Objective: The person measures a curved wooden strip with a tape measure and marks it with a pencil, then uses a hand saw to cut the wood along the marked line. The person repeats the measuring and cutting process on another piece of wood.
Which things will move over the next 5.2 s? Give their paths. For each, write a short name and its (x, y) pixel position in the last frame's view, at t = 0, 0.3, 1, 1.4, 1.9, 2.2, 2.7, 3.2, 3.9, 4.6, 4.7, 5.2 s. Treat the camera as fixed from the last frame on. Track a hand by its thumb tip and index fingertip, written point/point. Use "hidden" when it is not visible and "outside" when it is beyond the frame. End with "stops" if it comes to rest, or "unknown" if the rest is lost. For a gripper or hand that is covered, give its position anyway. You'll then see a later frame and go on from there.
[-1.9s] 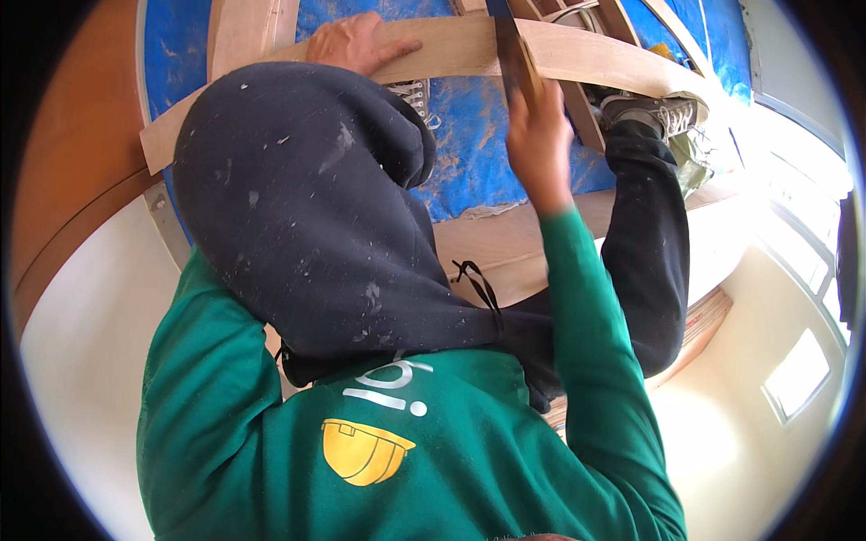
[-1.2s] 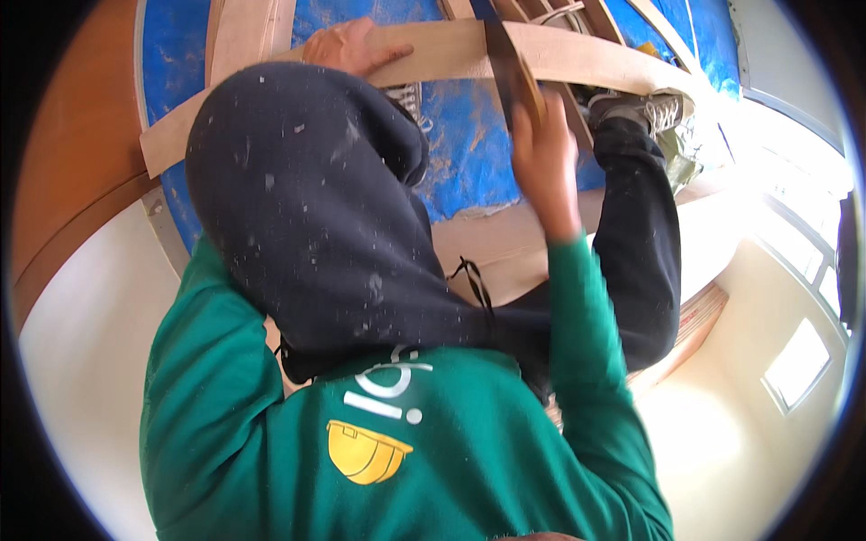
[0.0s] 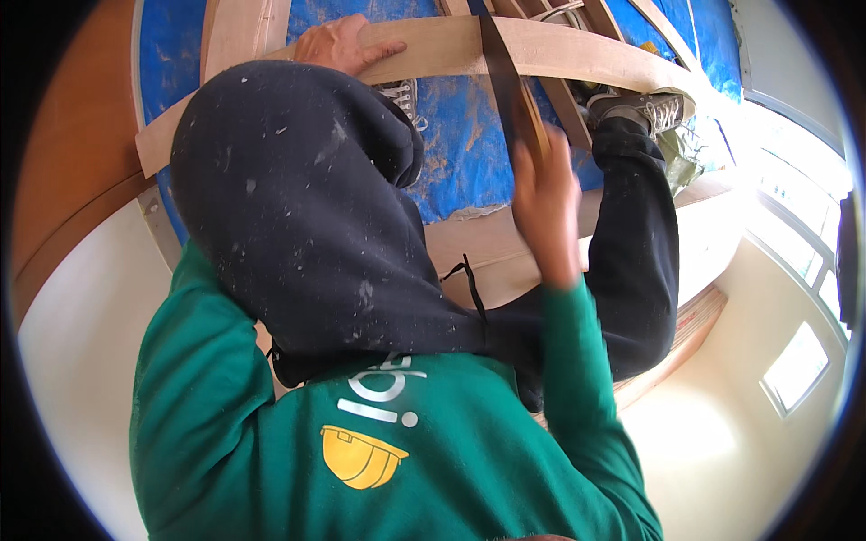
hand saw with wooden handle: (511, 92) (511, 112) (495, 49) (537, 175) (493, 14) (500, 10) (547, 234) (532, 199) (541, 249) (538, 258) (522, 158) (542, 257)
shorter curved wooden strip: (277, 54) (276, 59) (279, 52) (278, 52) (252, 64) (261, 52) (231, 75) (223, 77) (409, 32) (417, 29) stops
longer curved wooden strip: (622, 64) (622, 64) (622, 64) (622, 64) (683, 105) (685, 114) (671, 100) (673, 103) (671, 101) (672, 102) (676, 106) (669, 99)
left hand: (404, 46)/(362, 36) (403, 48)/(361, 36) (401, 46)/(361, 36) (400, 46)/(361, 35) (398, 48)/(381, 11) (410, 43)/(404, 3) (418, 50)/(418, 8) (414, 46)/(413, 7) (409, 49)/(406, 9) stops
right hand: (523, 153)/(536, 133) (527, 178)/(540, 153) (504, 101)/(515, 89) (551, 239)/(562, 216) (509, 80)/(526, 64) (505, 79)/(523, 62) (550, 326)/(573, 299) (529, 274)/(550, 246) (535, 329)/(555, 308) (527, 317)/(550, 287) (512, 221)/(528, 203) (536, 312)/(555, 289)

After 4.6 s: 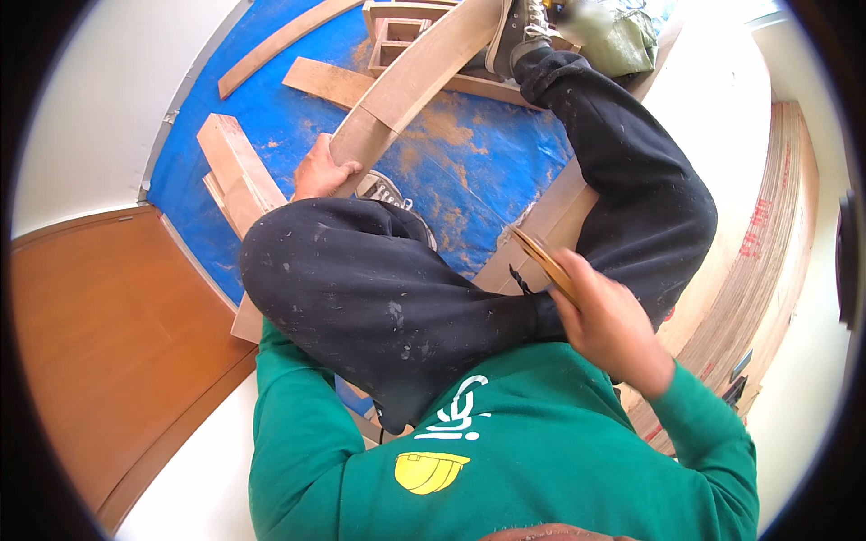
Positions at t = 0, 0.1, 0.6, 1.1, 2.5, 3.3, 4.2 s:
hand saw with wooden handle: (516, 233) (448, 173) (516, 228) (506, 216) (453, 169) (515, 225) (403, 133)
shorter curved wooden strip: (352, 146) (353, 145) (354, 148) (355, 148) (270, 277) (252, 278) (352, 132)
left hand: (357, 165)/(333, 145) (357, 164)/(332, 144) (358, 166)/(335, 146) (361, 167)/(336, 145) (380, 157)/(346, 111) (367, 153)/(333, 103) (370, 154)/(339, 109)
right hand: (547, 286)/(547, 247) (484, 220)/(487, 197) (549, 277)/(551, 245) (544, 269)/(546, 235) (496, 212)/(493, 183) (552, 280)/(552, 236) (431, 171)/(437, 151)

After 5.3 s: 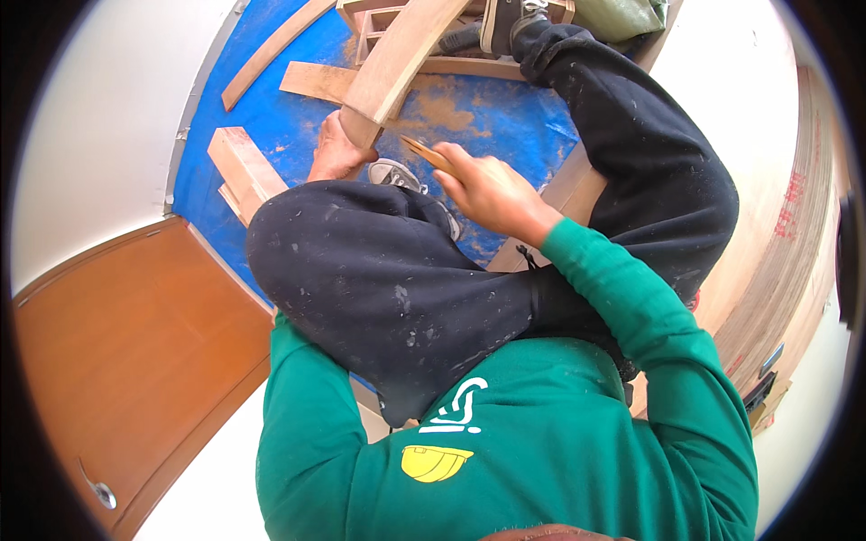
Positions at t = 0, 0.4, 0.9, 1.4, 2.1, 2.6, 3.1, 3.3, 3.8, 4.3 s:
hand saw with wooden handle: (410, 143) (462, 171) (733, 137) (749, 289) (736, 238) (744, 235) (747, 229) (759, 219) stops
shorter curved wooden strip: (357, 130) (332, 126) (337, 126) (319, 227) (319, 227) (319, 227) (319, 227) (319, 227) (295, 204) (301, 70)
longer curved wooden strip: (430, 16) (392, 24) (392, 24) outside outside outside stops
left hand: (374, 152)/(343, 110) (351, 141)/(312, 105) (349, 148)/(302, 120) (319, 92)/(331, 97) outside/(269, 4) (327, 299)/(308, 290) (344, 338)/(328, 342) (338, 329)/(321, 340) (239, 337)/(240, 327) (177, 299)/(160, 274)
right hand: (444, 182)/(447, 156) (524, 241)/(522, 203) (767, 287)/(763, 245) (729, 291)/(752, 280) (676, 296)/(706, 276) (714, 281)/(730, 258) (720, 215)/(731, 193) (714, 149)/(730, 130) (296, 181)/(239, 105) (203, 176)/(200, 136)

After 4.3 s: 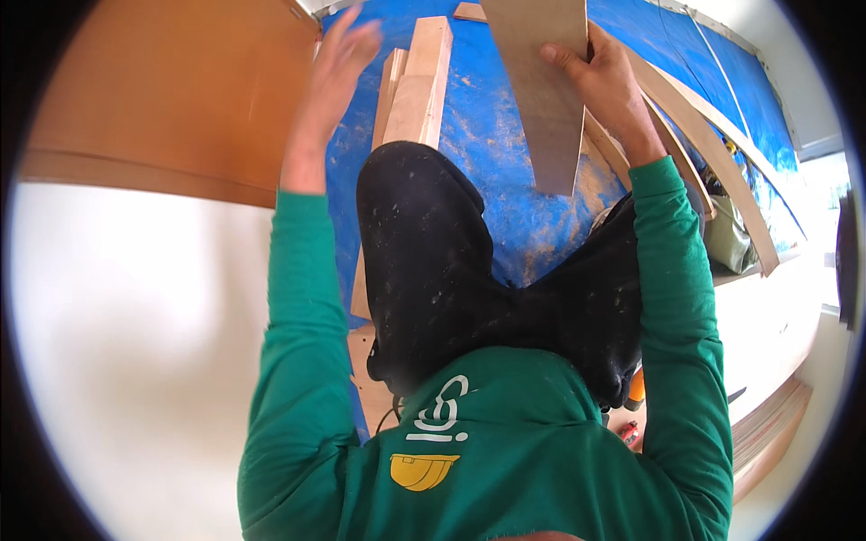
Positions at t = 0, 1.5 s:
shorter curved wooden strip: (541, 61) (419, 93)
left hand: (375, 50)/(363, 24) (340, 18)/(339, 22)
right hand: (546, 46)/(556, 28) (695, 63)/(700, 55)

